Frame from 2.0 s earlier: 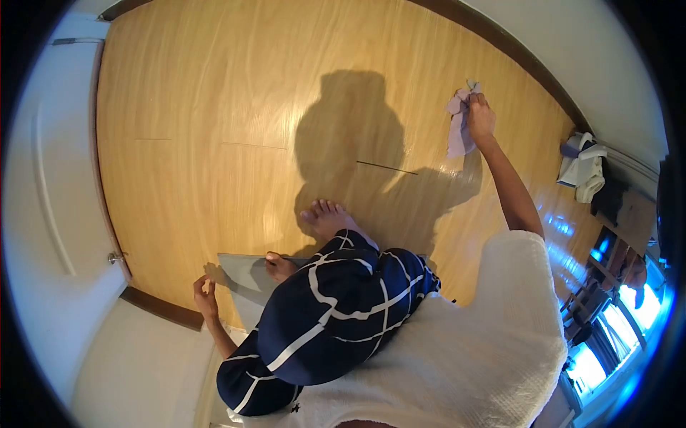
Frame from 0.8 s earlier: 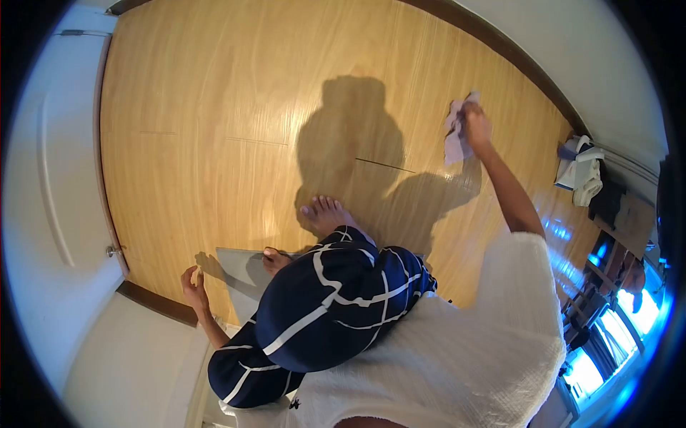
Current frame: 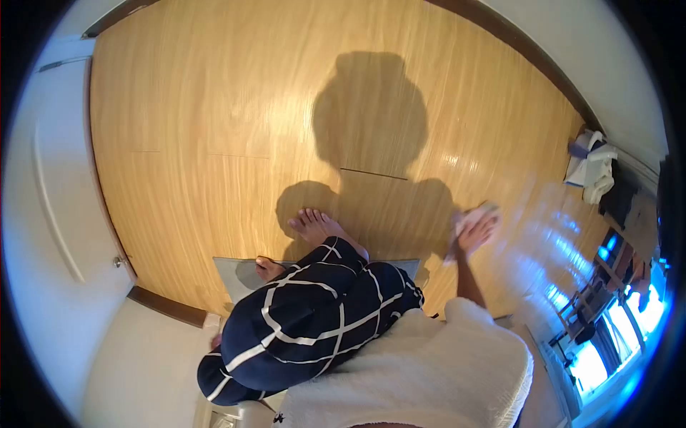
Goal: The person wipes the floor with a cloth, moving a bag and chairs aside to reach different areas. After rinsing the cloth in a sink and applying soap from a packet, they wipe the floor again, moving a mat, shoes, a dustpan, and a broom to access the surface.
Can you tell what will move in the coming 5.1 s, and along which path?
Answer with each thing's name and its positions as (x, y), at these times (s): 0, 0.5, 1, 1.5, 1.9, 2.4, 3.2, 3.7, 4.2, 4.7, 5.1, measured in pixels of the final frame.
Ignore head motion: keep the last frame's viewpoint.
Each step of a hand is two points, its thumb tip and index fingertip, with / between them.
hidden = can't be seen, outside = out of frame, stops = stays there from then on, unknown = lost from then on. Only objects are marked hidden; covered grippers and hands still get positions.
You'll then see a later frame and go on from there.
pink and gray cleaning cloth: (472, 225) (311, 45) (461, 92) (150, 119) (215, 44) (100, 73) (104, 112) (139, 259) (123, 196) (137, 271) (134, 274)
left hand: (219, 333)/(219, 332) (177, 281)/(171, 275) (130, 174)/(120, 183) (127, 175)/(119, 185) (130, 174)/(119, 184) (132, 174)/(120, 183) (182, 269)/(184, 280) (227, 300)/(239, 309) (248, 321)/(260, 326) stops
right hand: (471, 215)/(491, 212) (299, 62)/(301, 36) (444, 76)/(468, 70) (152, 136)/(144, 107) (208, 49)/(214, 25) (99, 85)/(93, 67) (107, 124)/(97, 111) (146, 267)/(133, 258) (128, 211)/(116, 195) (143, 281)/(131, 274) (134, 282)/(121, 275)

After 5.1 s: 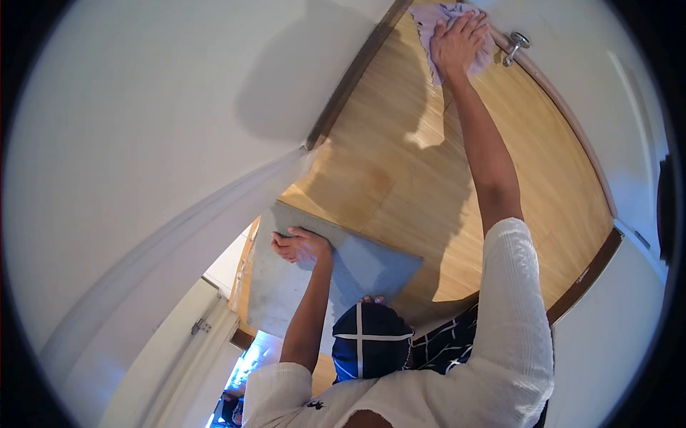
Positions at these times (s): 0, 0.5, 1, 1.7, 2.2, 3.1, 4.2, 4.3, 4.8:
pink and gray cleaning cloth: (453, 39) (428, 44) (418, 211) (403, 162) (419, 164) (442, 240) (296, 313) (342, 286) (441, 296)
gray rectangular floor mat: (330, 273) (330, 273) (330, 273) (330, 273) (318, 274) (327, 271) (286, 348) (299, 350) (331, 285)
left hand: (290, 229)/(273, 237) (290, 227)/(273, 236) (290, 225)/(272, 231) (298, 227)/(277, 236) (280, 224)/(266, 222) (288, 220)/(282, 221) (253, 417)/(251, 416) (247, 413)/(246, 410) (334, 287)/(350, 274)
right hand: (441, 20)/(471, 9) (410, 34)/(423, 13) (410, 217)/(415, 189) (383, 170)/(390, 141) (405, 166)/(414, 141) (426, 257)/(424, 236) (293, 326)/(283, 314) (336, 291)/(333, 275) (433, 300)/(446, 287)

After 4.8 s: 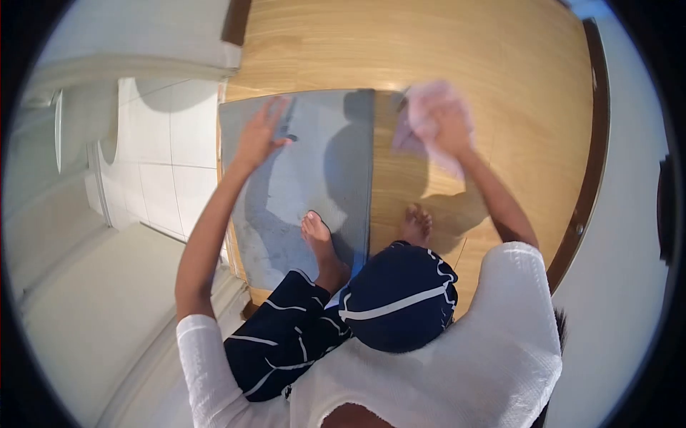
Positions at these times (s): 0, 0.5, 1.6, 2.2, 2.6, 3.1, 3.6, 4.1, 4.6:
pink and gray cleaning cloth: (434, 121) (532, 242) (517, 137) (541, 120) outside (554, 135) (558, 157) (558, 157) (529, 167)
gray rectangular floor mat: (302, 187) (302, 187) (302, 187) (302, 187) (302, 187) (302, 187) (319, 175) (307, 171) (313, 171)
left hand: (287, 138)/(281, 95) (345, 113)/(342, 96) (365, 134)/(360, 112) (360, 131)/(348, 107) (356, 130)/(346, 109) (350, 128)/(345, 110) (326, 99)/(334, 94) (300, 82)/(304, 76) (326, 80)/(317, 67)
right hand: (429, 130)/(432, 106) (527, 232)/(544, 234) (531, 168)/(534, 157) (533, 109)/(549, 104) outside (543, 122)/(556, 116) (552, 147)/(565, 143) (552, 147)/(566, 142) unknown

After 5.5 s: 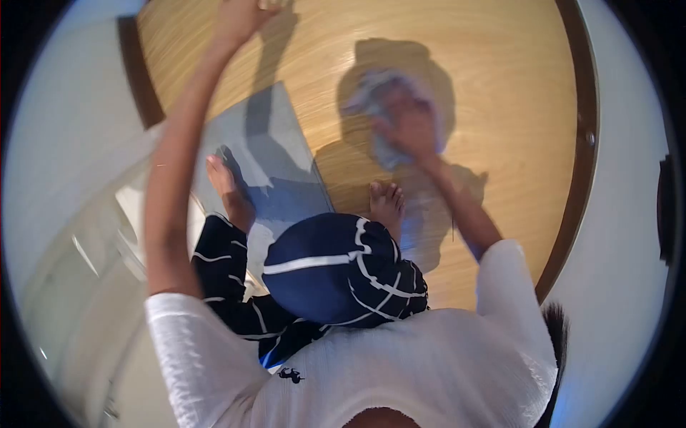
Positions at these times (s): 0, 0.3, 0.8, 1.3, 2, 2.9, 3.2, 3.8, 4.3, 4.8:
pink and gray cleaning cloth: (393, 112) (521, 141) (402, 270) (440, 287) (403, 222) (507, 241) (477, 246) (490, 246) (425, 280) (300, 304)
gray rectangular floor mat: (263, 177) (263, 177) (298, 189) (287, 188) stops
left hand: (274, 4)/outside (303, 44)/(325, 28) (291, 107)/(297, 95) (248, 105)/(245, 99) (326, 123)/(340, 108) (385, 140)/(442, 129) (383, 138)/(441, 128) (382, 135)/(443, 127) (379, 133)/(440, 123) (382, 134)/(436, 125)
right hand: (381, 111)/(383, 81) (509, 131)/(530, 132) (380, 254)/(399, 265) (450, 277)/(457, 288) (398, 225)/(410, 218) (516, 240)/(523, 249) (476, 236)/(488, 239) (493, 238)/(500, 239) (419, 267)/(433, 276) (300, 297)/(303, 306)

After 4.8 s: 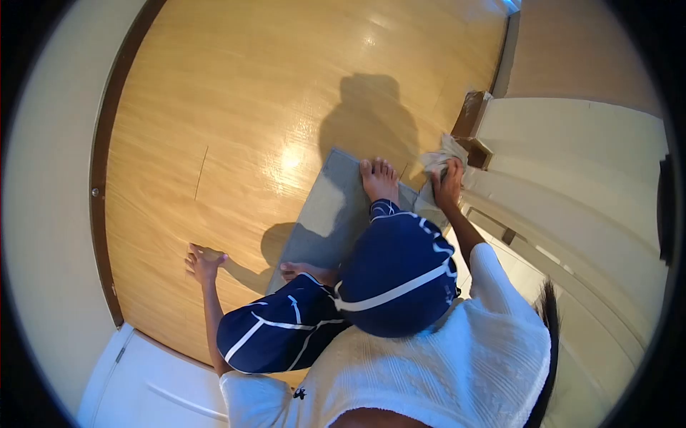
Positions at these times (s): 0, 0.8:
pink and gray cleaning cloth: (443, 163) outside
left hand: (225, 259)/(190, 244) (250, 323)/(240, 324)
right hand: (431, 170)/(445, 154) (355, 1)/outside

